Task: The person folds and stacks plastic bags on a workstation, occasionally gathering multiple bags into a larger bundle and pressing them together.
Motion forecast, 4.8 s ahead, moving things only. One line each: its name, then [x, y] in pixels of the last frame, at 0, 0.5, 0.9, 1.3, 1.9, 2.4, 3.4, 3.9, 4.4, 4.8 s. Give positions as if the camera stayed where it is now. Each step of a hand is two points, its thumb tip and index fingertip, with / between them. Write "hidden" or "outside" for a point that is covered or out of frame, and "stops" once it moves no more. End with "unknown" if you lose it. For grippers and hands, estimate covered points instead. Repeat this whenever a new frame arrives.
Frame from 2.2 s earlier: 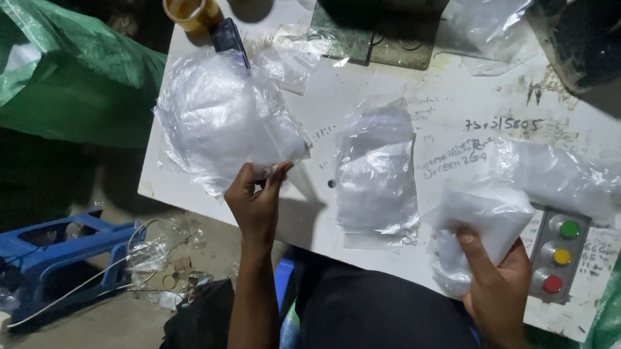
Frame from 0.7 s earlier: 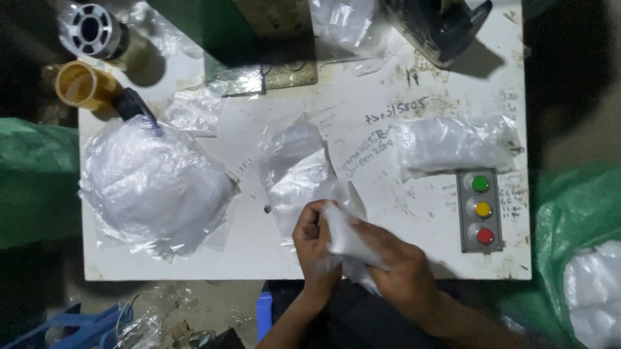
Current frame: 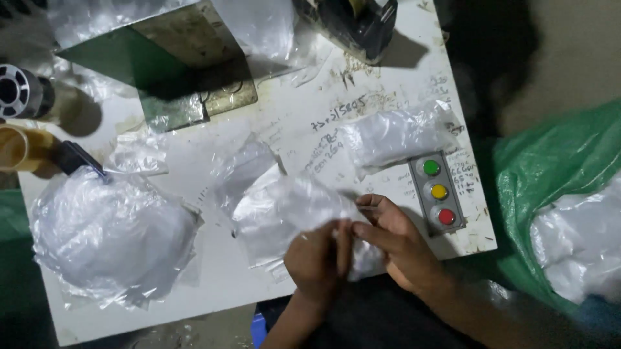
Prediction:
bundle of clear plastic bags: [325, 218] [373, 210] [372, 204] [363, 226] [359, 224] [358, 237] [325, 198] [333, 192] [352, 239] [374, 249]
left hand: [350, 227]/[342, 228] [389, 230]/[389, 217] [368, 221]/[370, 195] [353, 210]/[357, 186] [342, 212]/[344, 203] [340, 218]/[340, 216] [341, 214]/[339, 220] [353, 219]/[349, 218] [349, 231]/[346, 217] [328, 238]/[328, 223]
right hand: [358, 242]/[355, 208] [414, 219]/[404, 199] [389, 209]/[388, 207] [363, 234]/[374, 200] [367, 248]/[363, 216] [368, 227]/[364, 215] [401, 36]/[416, 49] [366, 208]/[367, 222] [355, 220]/[362, 194] [390, 235]/[394, 218]

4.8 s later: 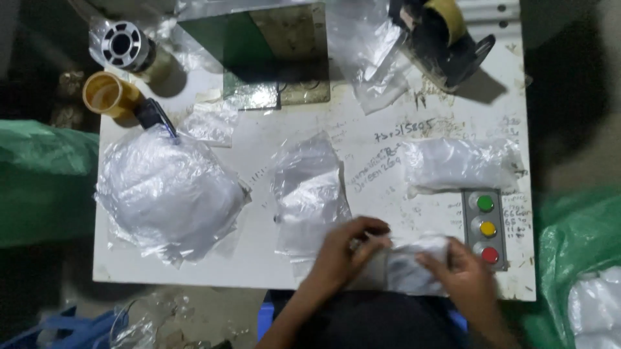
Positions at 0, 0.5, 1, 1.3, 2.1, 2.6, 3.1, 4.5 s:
bundle of clear plastic bags: [310, 196] [317, 198] [373, 295] [377, 283] [342, 231] [377, 221] [383, 221] [354, 216]
left hand: [377, 241]/[379, 227] [312, 188]/[290, 182] [351, 316]/[354, 317] [352, 278]/[329, 300] [339, 227]/[347, 235] [199, 216]/[190, 221] [231, 214]/[227, 220] [366, 232]/[359, 219]
right hand: [430, 255]/[436, 240] [471, 249]/[501, 208] [400, 309]/[396, 280] [390, 303]/[371, 282] [356, 260]/[355, 221] [368, 228]/[374, 206] [369, 234]/[375, 208] [386, 223]/[376, 212]

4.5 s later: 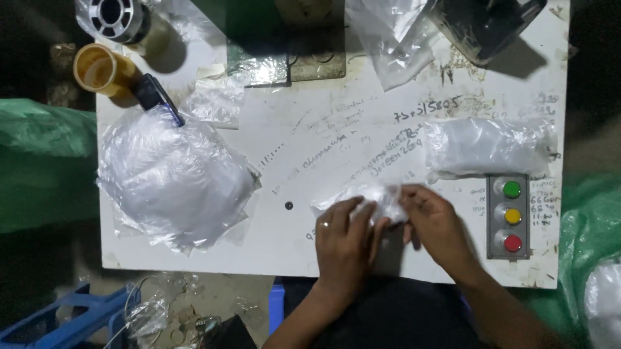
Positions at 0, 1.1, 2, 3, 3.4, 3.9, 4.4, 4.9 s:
bundle of clear plastic bags: [369, 206] [372, 249] [343, 208] [377, 208] [312, 152] [312, 152] [312, 152] [294, 119]
bundle of clear plastic bags: [487, 146] [487, 146] [487, 146] [487, 146] [404, 188] [386, 190] [385, 210] [459, 182]
left hand: [384, 225]/[377, 211] [363, 232]/[353, 225] [347, 224]/[343, 232] [350, 196]/[343, 196] [377, 208]/[379, 183] [391, 212]/[388, 187] [382, 197]/[382, 189] [298, 159]/[303, 134]
right hand: [403, 212]/[391, 201] [380, 235]/[375, 217] outside [412, 199]/[423, 180] [419, 191]/[438, 167] [402, 193]/[403, 170] [391, 246]/[392, 214] [470, 160]/[490, 120]

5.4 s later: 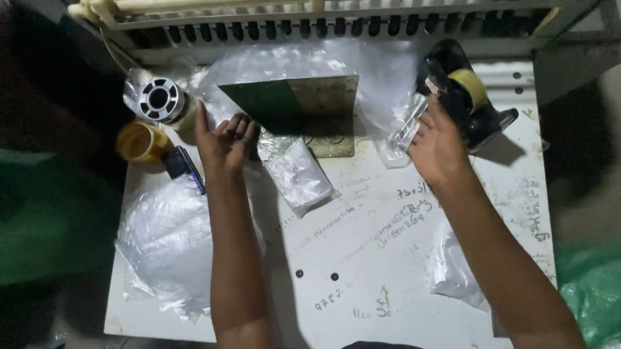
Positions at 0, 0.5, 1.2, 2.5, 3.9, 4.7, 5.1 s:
bundle of clear plastic bags: [221, 80] [177, 80] [362, 294] [345, 257] stops
bundle of clear plastic bags: [390, 102] [402, 102] [464, 246] outside outside [388, 288] [408, 295]
left hand: [200, 102]/[225, 123] [199, 79]/[188, 94] [365, 277]/[311, 232] outside outside/[373, 315] [380, 317]/[366, 290] [294, 297]/[296, 301]
right hand: [432, 96]/[412, 100] [401, 110]/[432, 105] [487, 251]/[467, 217] [429, 328]/[411, 314] outside/[399, 335] [397, 319]/[399, 295] [406, 311]/[411, 278]

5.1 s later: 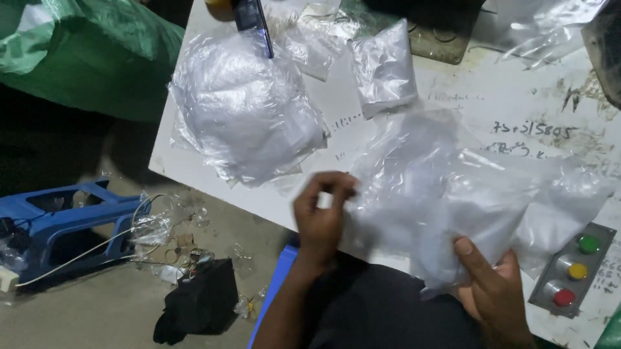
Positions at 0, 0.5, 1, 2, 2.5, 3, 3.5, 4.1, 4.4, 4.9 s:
bundle of clear plastic bags: [471, 225] [489, 222] [502, 219] [479, 222] [411, 223] [410, 235] [469, 229] [484, 230] [477, 225] [517, 193]
left hand: [350, 184]/[351, 188] [270, 138]/[261, 138] [314, 160]/[300, 137] [280, 150]/[282, 153] [376, 203]/[365, 204] [401, 201]/[408, 218] [476, 233]/[462, 231] [490, 238]/[483, 235] [544, 285]/[535, 280] [501, 216]/[532, 193]
right hand: [461, 240]/[472, 214] [477, 258]/[491, 221] [493, 230]/[512, 216] [464, 241]/[482, 217] [417, 251]/[421, 228] [430, 254]/[432, 231] [462, 236]/[485, 216] [493, 264]/[489, 240] [473, 279]/[465, 257] [533, 221]/[538, 208]

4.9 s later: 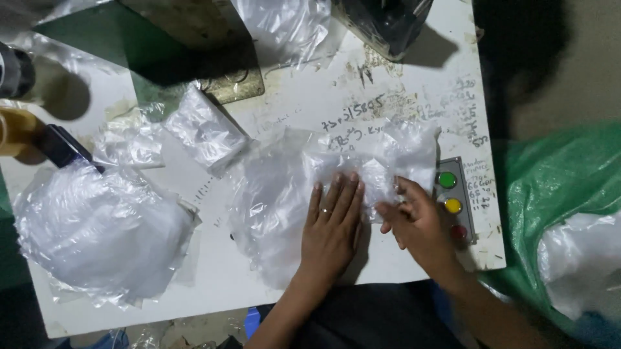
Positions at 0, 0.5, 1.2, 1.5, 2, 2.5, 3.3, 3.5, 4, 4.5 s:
bundle of clear plastic bags: [272, 208] [272, 208] [272, 208] [272, 208] [272, 208] [272, 208] [272, 208] [272, 208] [273, 228] [343, 296]
bundle of clear plastic bags: [361, 184] [363, 183] [360, 248] [358, 248] [359, 245] [349, 204] [410, 265] hidden hidden hidden
left hand: [360, 211]/[364, 184] [363, 206]/[356, 179] [351, 232]/[346, 224] [347, 231]/[342, 228] [350, 242]/[346, 241] [366, 225]/[363, 232] [391, 244]/[386, 240] [296, 230]/[290, 227] [264, 234]/[216, 223] [308, 333]/[311, 316]
right hand: [386, 201]/[389, 184] [374, 197]/[377, 173] [373, 240]/[364, 222] [371, 239]/[368, 225] [392, 186]/[388, 169] [431, 9]/[448, 28] [434, 233]/[429, 220] [470, 234]/[472, 230] [298, 244]/[311, 194] [337, 264]/[343, 253]

